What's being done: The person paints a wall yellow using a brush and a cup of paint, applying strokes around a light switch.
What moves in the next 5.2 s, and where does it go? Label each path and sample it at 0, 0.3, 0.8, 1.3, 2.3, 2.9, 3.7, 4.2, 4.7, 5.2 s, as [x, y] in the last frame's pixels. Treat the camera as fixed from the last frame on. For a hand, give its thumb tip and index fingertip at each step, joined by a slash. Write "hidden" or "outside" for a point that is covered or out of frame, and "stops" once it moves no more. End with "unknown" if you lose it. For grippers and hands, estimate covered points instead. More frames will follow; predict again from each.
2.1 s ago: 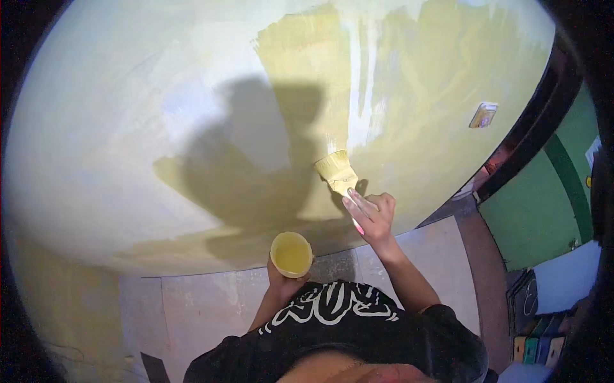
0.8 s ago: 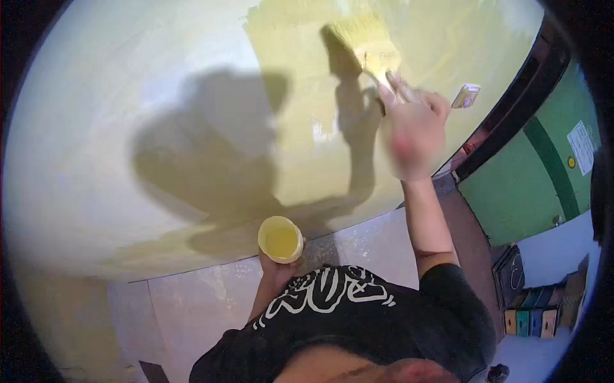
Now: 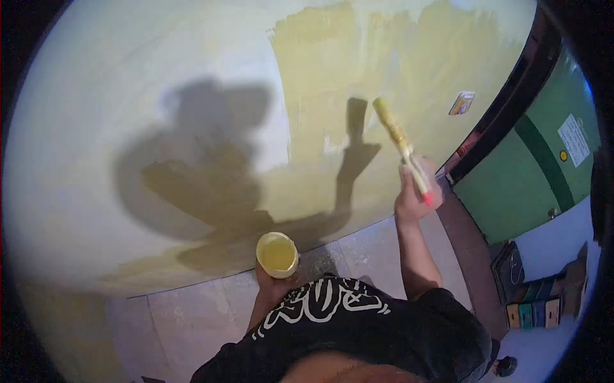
paintbrush with red-tipped handle: [402, 146] [397, 107] [378, 161] [390, 119] [382, 112] [425, 75] [440, 34] [402, 74] [425, 30] [427, 17]
plastic cup of yellow paint: [277, 255] [255, 263] [247, 267] [246, 267] [250, 260] [245, 262] [249, 266] [262, 260] [266, 266] [263, 271]
left hand: [258, 252]/[281, 246] [239, 260]/[260, 255] [238, 263]/[253, 259] [236, 264]/[253, 261] [236, 255]/[256, 251] [229, 256]/[250, 251] [263, 273]/[261, 260] [247, 256]/[268, 250] [249, 262]/[271, 254] [247, 269]/[265, 261]
right hand: [406, 165]/[409, 154] [412, 124]/[407, 123] [390, 171]/[388, 171] [397, 130]/[396, 127] [391, 120]/[385, 118] [434, 90]/[432, 89] [451, 47]/[450, 54] [416, 81]/[416, 87] [437, 37]/[438, 44] [441, 29]/[441, 38]

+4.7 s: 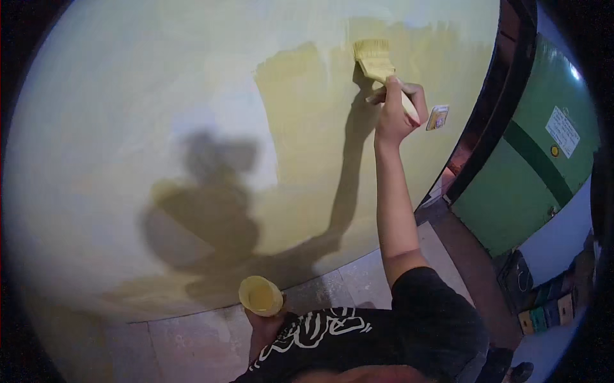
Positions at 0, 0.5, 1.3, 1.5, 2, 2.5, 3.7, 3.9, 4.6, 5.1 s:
paintbrush with red-tipped handle: [382, 74] [381, 61] [358, 97] [362, 51] [350, 73] [314, 146] [291, 224] [299, 225] [308, 169] [303, 137]
plastic cup of yellow paint: [261, 296] [258, 300] [249, 290] [252, 287] [256, 283] [248, 289] [267, 297] [267, 297] [271, 299] [272, 297]
left hand: [245, 292]/[265, 286] [243, 298]/[260, 292] [234, 289]/[252, 284] [234, 288]/[255, 281] [249, 283]/[264, 274] [243, 290]/[254, 279] [243, 296]/[258, 283] [243, 294]/[260, 282] [258, 297]/[272, 289] [257, 296]/[274, 287]
right hand: [393, 78]/[394, 85] [395, 70]/[396, 78] [371, 98]/[374, 108] [375, 59]/[377, 69] [362, 75]/[364, 85] [322, 147]/[325, 155] [324, 229]/[306, 218] [332, 228]/[313, 221] [320, 188]/[315, 183] [309, 150]/[307, 169]

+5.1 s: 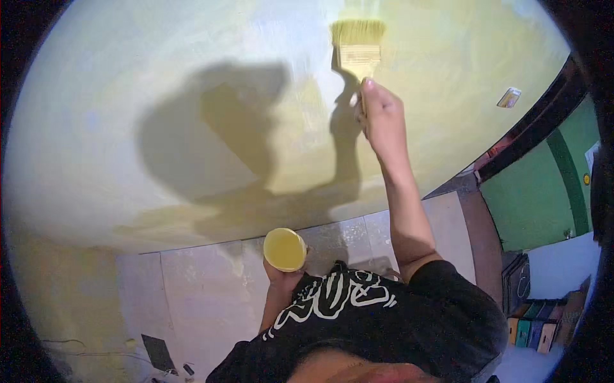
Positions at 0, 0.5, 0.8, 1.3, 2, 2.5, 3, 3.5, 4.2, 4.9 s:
paintbrush with red-tipped handle: [360, 65] [364, 135] [383, 73] [354, 112] [365, 86] [357, 156] [346, 42] [350, 147] [353, 71] [346, 155]
plastic cup of yellow paint: [285, 249] [293, 246] [283, 249] [277, 259] [285, 261] [286, 255] [277, 251] [261, 252] [244, 257] [252, 258]
left hand: [269, 245]/[289, 238] [275, 241]/[294, 232] [270, 246]/[286, 237] [264, 255]/[284, 247] [267, 255]/[288, 248] [276, 249]/[292, 241] [259, 244]/[278, 236] [248, 243]/[271, 238] [250, 265]/[251, 245] [237, 248]/[255, 245]
right hand: [366, 82]/[358, 106] [367, 147]/[359, 156] [385, 96]/[377, 106] [352, 125]/[346, 146] [367, 109]/[354, 127] [358, 165]/[351, 178] [350, 67]/[342, 95] [353, 159]/[342, 174] [354, 90]/[346, 107] [349, 165]/[343, 176]

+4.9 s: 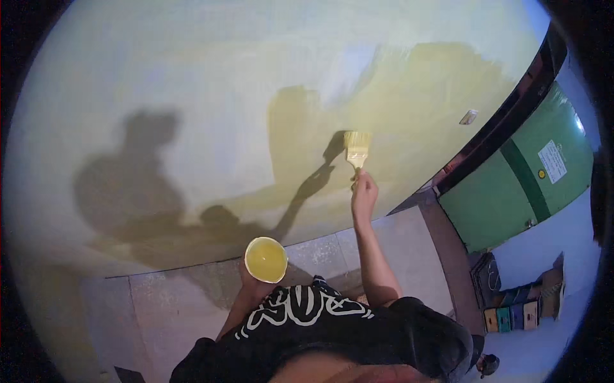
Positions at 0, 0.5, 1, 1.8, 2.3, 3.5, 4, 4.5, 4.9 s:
paintbrush with red-tipped handle: [357, 159] [357, 114] [351, 152] [344, 77] [345, 78] [379, 88] [335, 81] [335, 139] [345, 91]
plastic cup of yellow paint: [266, 259] [252, 264] [256, 264] [228, 272] [228, 267] [231, 267] [231, 268] [238, 263] [233, 263]
left hand: [249, 251]/[269, 246] [254, 266]/[258, 251] [246, 260]/[261, 251] [216, 270]/[234, 257] [211, 263]/[233, 253] [242, 271]/[241, 253] [250, 272]/[243, 254] [220, 258]/[239, 248] [232, 261]/[241, 248]
right hand: [360, 166]/[353, 177] [356, 127]/[347, 136] [358, 169]/[344, 171] [325, 106]/[341, 86] [326, 108]/[339, 87] [375, 112]/[368, 109] [334, 118]/[341, 90] [334, 164]/[340, 142] [339, 125]/[349, 98]

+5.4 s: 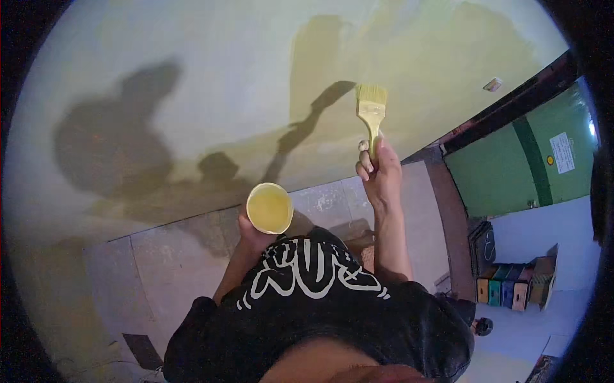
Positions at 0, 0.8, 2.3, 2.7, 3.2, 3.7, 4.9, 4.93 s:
paintbrush with red-tipped handle: [371, 117] [364, 136] [355, 167] [360, 172] [344, 172] [350, 170] stops
plastic cup of yellow paint: [270, 208] [311, 182] [309, 188] [319, 194] [302, 187] [311, 186] [317, 189] [316, 189]
left hand: [249, 199]/[269, 190] [279, 170]/[306, 163] [271, 160]/[293, 156] [279, 168]/[299, 164] [269, 172]/[291, 166] [276, 169]/[303, 166] [285, 169]/[311, 167] [285, 170]/[311, 168]
right hand: [386, 140]/[371, 136] [396, 156]/[378, 144] [353, 165]/[361, 166] [357, 168]/[360, 169] [352, 181]/[352, 170] [373, 173]/[375, 162] stops

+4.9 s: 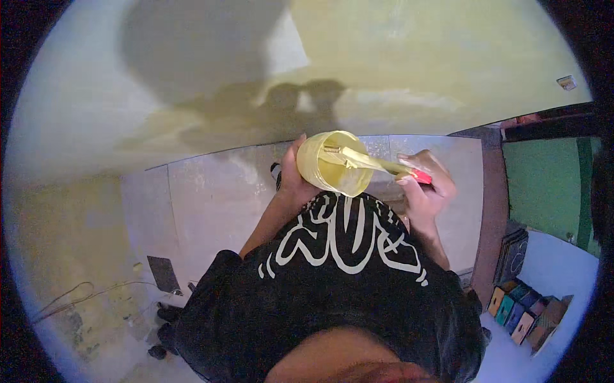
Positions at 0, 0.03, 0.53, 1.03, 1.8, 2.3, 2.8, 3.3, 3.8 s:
paintbrush with red-tipped handle: [369, 162] [369, 161] [369, 162] [369, 166] [366, 173] [361, 179] [354, 164] [365, 165] [361, 162]
plastic cup of yellow paint: [335, 163] [335, 163] [334, 169] [337, 166] [343, 171] [353, 170] [339, 163] [342, 160] [347, 157]
left hand: [302, 136]/[334, 135] [302, 136]/[334, 136] [298, 144]/[329, 140] [305, 140]/[337, 140] [333, 158]/[350, 154] [353, 188]/[343, 149] [316, 155]/[330, 136] [346, 179]/[324, 129] [349, 178]/[334, 127]
right hand: [395, 175]/[403, 157] [395, 174]/[403, 157] [397, 175]/[405, 153] [394, 183]/[400, 166] [381, 199]/[396, 175] [387, 205]/[403, 174] [381, 191]/[394, 164] [390, 194]/[405, 170] [381, 193]/[407, 169]

